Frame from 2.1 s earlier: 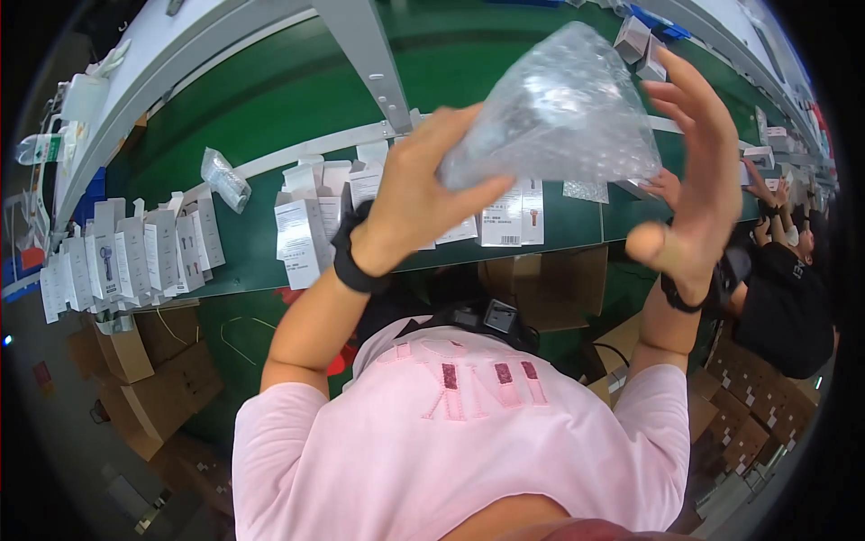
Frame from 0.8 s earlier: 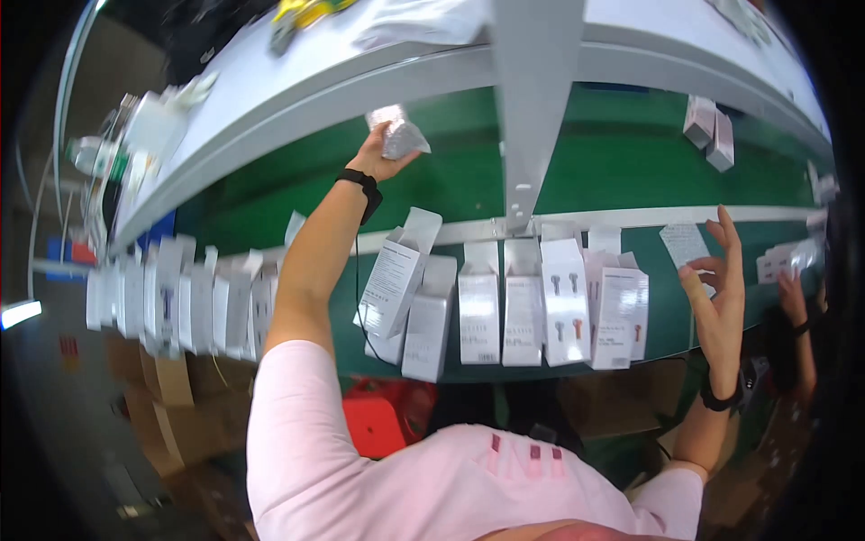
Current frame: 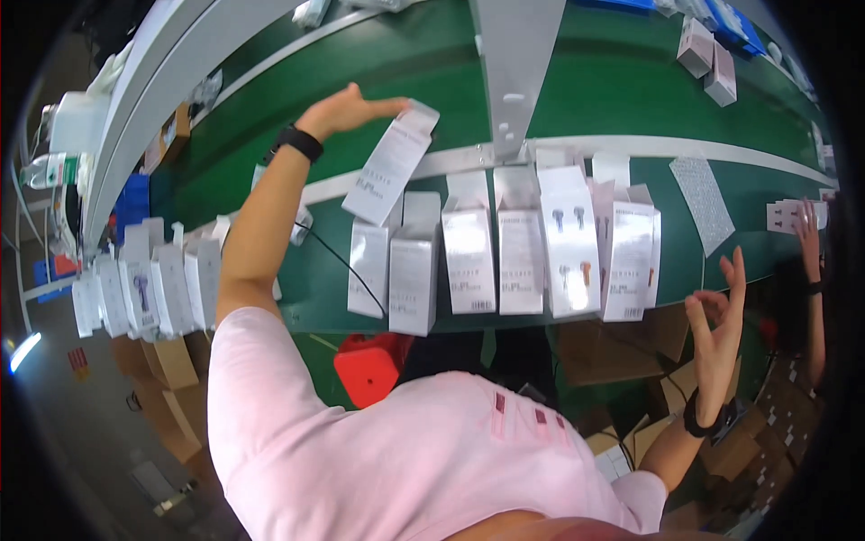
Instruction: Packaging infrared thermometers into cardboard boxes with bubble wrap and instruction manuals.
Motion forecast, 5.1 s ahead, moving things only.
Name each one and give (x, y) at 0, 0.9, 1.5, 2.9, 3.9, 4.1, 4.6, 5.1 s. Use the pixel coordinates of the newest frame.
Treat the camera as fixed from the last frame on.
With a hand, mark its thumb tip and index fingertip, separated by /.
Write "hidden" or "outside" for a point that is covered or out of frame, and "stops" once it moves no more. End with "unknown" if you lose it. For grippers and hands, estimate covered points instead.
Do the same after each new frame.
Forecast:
bubble-wrapped light blue device: (297, 223) (297, 223) (297, 223) (255, 269) (344, 341) (362, 222) (255, 278) (233, 358)
white printed product box: (629, 260) (620, 248) (619, 296) (228, 352) (228, 352) (300, 308) (204, 378) (198, 383)
small plastic accessory bag: hidden hidden (652, 328) hidden (281, 235) stops
white printed product box: (388, 169) (380, 291) (362, 292) stops
left hand: (400, 110)/(358, 86) (406, 301)/(337, 259) (614, 397)/(557, 250) (239, 320)/(206, 268) (283, 300)/(297, 283) (319, 256)/(324, 258) (240, 312)/(254, 304) (227, 338)/(254, 340)
right hand: (695, 301)/(737, 250) (600, 250)/(664, 216) (597, 373)/(716, 317) (196, 264)/(220, 265) (286, 289)/(299, 257) (292, 179)/(314, 153) (126, 218)/(142, 245) (221, 375)/(223, 356)

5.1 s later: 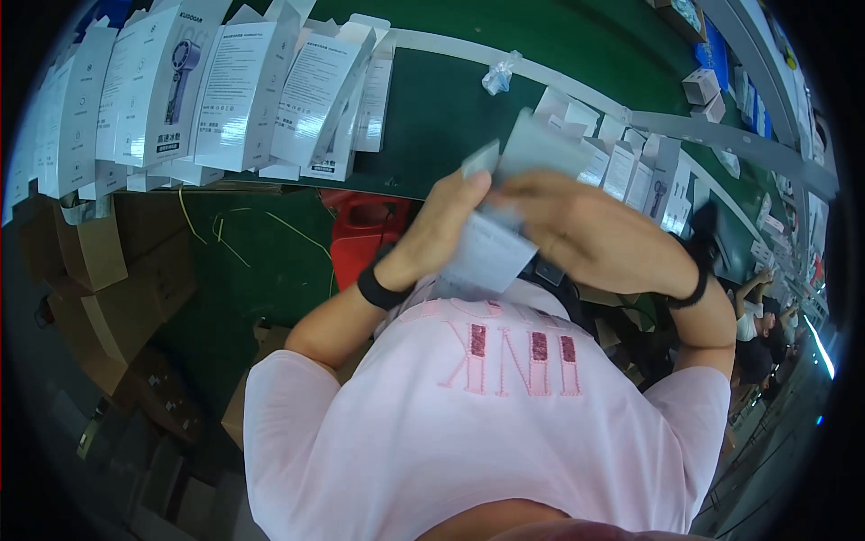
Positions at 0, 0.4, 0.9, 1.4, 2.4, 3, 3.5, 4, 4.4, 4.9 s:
bubble-wrapped light blue device: (503, 206) (411, 139) hidden hidden hidden hidden hidden hidden hidden hidden
white printed product box: (489, 243) (411, 188) (534, 268) (584, 311) (647, 312) (711, 251) (747, 249) stops
small plastic accessory bag: (500, 74) (504, 76) (566, 194) hidden hidden hidden hidden hidden hidden hidden
white printed product box: (700, 85) (700, 85) (700, 85) (700, 85) (700, 85) (700, 85) (666, 49) (662, 66) (694, 86) (622, 197)
white printed product box: (712, 108) (712, 108) (712, 108) (712, 108) (712, 108) (712, 108) (712, 108) (712, 120) (728, 130) (691, 225)
left hand: (485, 174)/(515, 187) (378, 144)/(397, 131) (538, 168)/(554, 158) (585, 213)/(588, 215) (629, 296)/(644, 243) (726, 175)/(709, 128) (667, 62)/(636, 11) (668, 41)/(663, 47) (709, 73)/(706, 70) (625, 220)/(602, 198)
right hand: (530, 231)/(499, 201) (499, 77)/(510, 66) (612, 214)/(597, 192) (597, 330)/(586, 292) (659, 300)/(653, 274) (727, 258)/(723, 251) (698, 111)/(696, 109) (722, 112)/(712, 106) (731, 122)/(724, 110) (678, 252)/(677, 234)

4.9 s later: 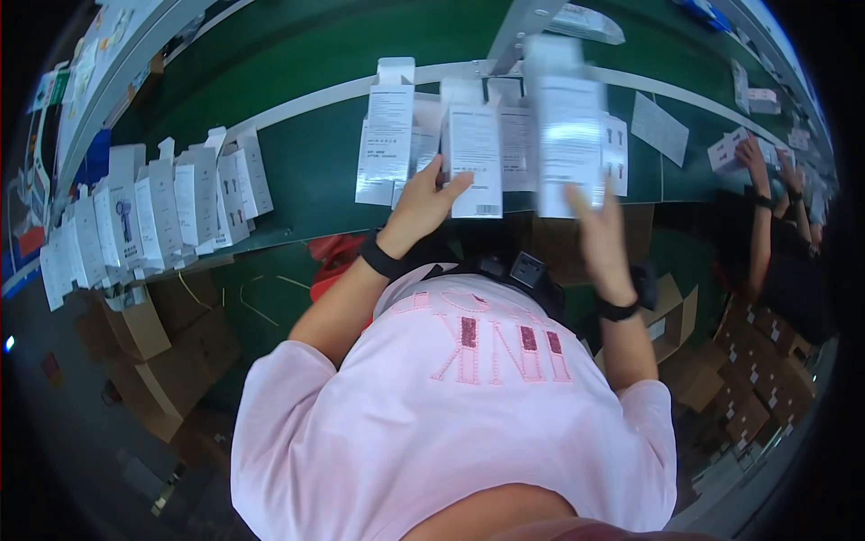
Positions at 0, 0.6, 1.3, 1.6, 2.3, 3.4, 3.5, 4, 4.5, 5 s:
white printed product box: (474, 158) (444, 156) (441, 155) (441, 155) (441, 155) (485, 173) (470, 176) (295, 192) (303, 239) (296, 254)
white printed product box: (569, 142) (516, 137) stops
bubble-wrapped light blue device: (588, 23) (568, 22) (623, 143) (532, 173) (478, 181) (582, 195) (568, 200) (482, 241) (335, 89) (256, 161)
small plastic accessory bag: hidden hidden hidden hidden hidden (459, 191) (443, 194) (370, 166) (324, 150) (324, 150)
left hand: (473, 183)/(457, 172) (450, 213)/(418, 175) (611, 247)/(585, 98) (519, 286)/(507, 149) (480, 278)/(471, 180) (476, 224)/(381, 183) (464, 233)/(363, 194) (267, 168)/(293, 170) (315, 278)/(288, 217) (333, 289)/(275, 233)
right hand: (569, 186)/(572, 164) (594, 26)/outside (597, 197)/(602, 137) (508, 240)/(517, 183) (464, 297)/(643, 45) (602, 186)/(589, 171) (594, 193)/(580, 174) (499, 187)/(503, 177) outside (212, 46)/(216, 30)

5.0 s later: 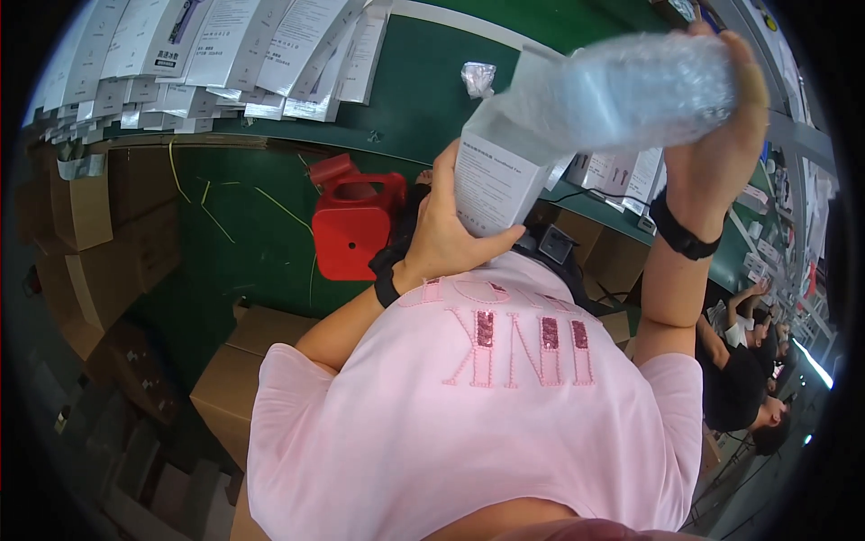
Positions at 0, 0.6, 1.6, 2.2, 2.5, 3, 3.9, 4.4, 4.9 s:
white printed product box: (500, 176) (526, 200) (375, 215) (525, 242) (571, 293) (652, 314) (691, 268) (734, 246) (734, 246)
bubble-wrapped light blue device: (635, 92) (666, 98) (377, 180) hidden hidden hidden hidden hidden hidden
small plastic accessory bag: (477, 78) (477, 78) (492, 80) (556, 169) hidden hidden hidden hidden hidden
white printed product box: hidden hidden hidden hidden (752, 197) (752, 197) (752, 197) (748, 182) (713, 239)
left hand: (516, 232)/(467, 136) (512, 134)/(526, 135) (330, 182)/(357, 157) (515, 123)/(547, 134) (592, 224)/(599, 210) (629, 291)/(651, 258) (700, 281)/(697, 249) (661, 265)/(649, 247) (690, 257)/(673, 224)
right hand: (761, 82)/(737, 43) (776, 78)/(740, 32) (487, 61)/(501, 54) (566, 188)/(556, 156) (595, 296)/(587, 292) (666, 277)/(659, 244) (701, 263)/(699, 254) (732, 174)/(740, 173) (713, 206)/(705, 212)

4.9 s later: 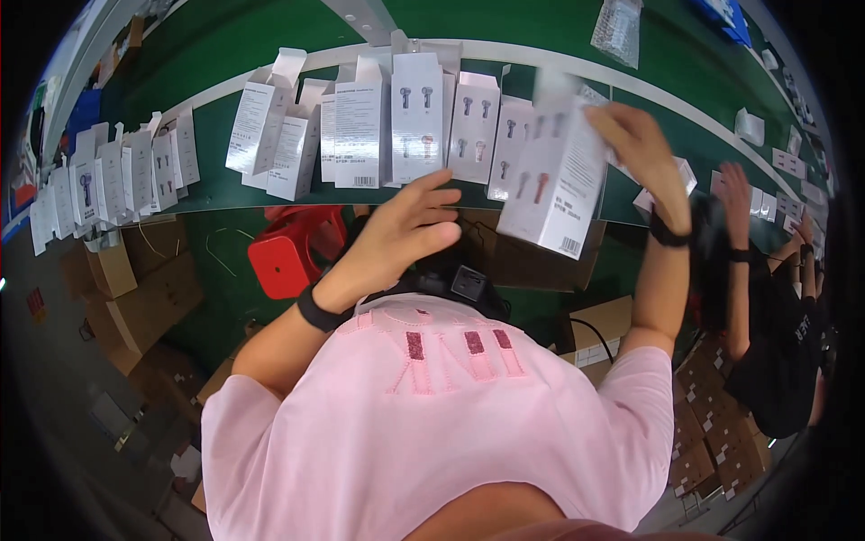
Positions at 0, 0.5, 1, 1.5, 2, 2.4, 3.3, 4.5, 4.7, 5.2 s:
white printed product box: (557, 176) (515, 197) (523, 219) (518, 175) (511, 141) stops
small plastic accessory bag: hidden hidden (538, 81) (530, 68) (583, 80) (641, 99) (559, 505) outside outside outside
bubble-wrapped light blue device: (618, 30) (618, 30) (618, 30) (618, 30) (572, 2) (592, 17) (386, 531) outside hidden hidden
left hand: (454, 229)/(451, 179) (500, 168)/(523, 173) (520, 260)/(504, 195) (510, 204)/(479, 153) (505, 225)/(496, 160) (515, 208)/(500, 90) (482, 350)/(501, 285) (299, 229)/(293, 187) (278, 244)/(270, 217) (283, 202)/(282, 180)
right hand: (590, 113)/(595, 131) (534, 124)/(540, 137) (535, 172)/(543, 166) (523, 82)/(538, 61) (572, 10)/(594, 27) (619, 31)/(612, 43) (492, 396)/(452, 439) outside outside outside

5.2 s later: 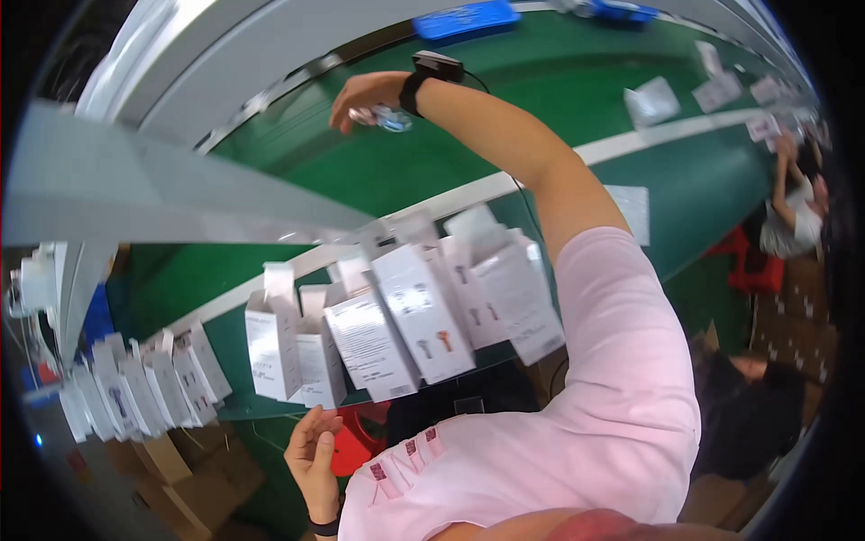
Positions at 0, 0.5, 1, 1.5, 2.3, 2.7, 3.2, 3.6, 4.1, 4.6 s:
white printed product box: (518, 300) (518, 300) (518, 300) (518, 300) (518, 300) (517, 301) (574, 353) (565, 499) (590, 492) (590, 469)
small plastic accessory bag: (385, 119) (422, 151) (524, 253) (692, 504) (700, 393) (650, 356) (744, 318) (732, 430) (701, 444) (646, 462)
bubble-wrapped light blue device: (651, 103) (657, 103) (683, 371) outside (523, 418) (629, 352) (756, 275) (673, 382) (631, 507) hidden
left hand: (327, 431)/(318, 408) (381, 419)/(368, 389) (615, 371)/(586, 275) (498, 513)/(558, 420) (486, 443)/(497, 399) (553, 320)/(491, 267) (551, 283)/(542, 283) (554, 468)/(565, 451) (598, 463)/(602, 426) (589, 400)/(618, 387)
right hand: (334, 119)/(336, 126) (619, 115)/(634, 97) (591, 382)/(601, 353) (619, 509)/outside (642, 443)/(681, 299) (674, 288)/(658, 277) (799, 271)/(785, 249) (803, 381)/(799, 332) (623, 502)/(629, 446) (670, 451)/(673, 401)

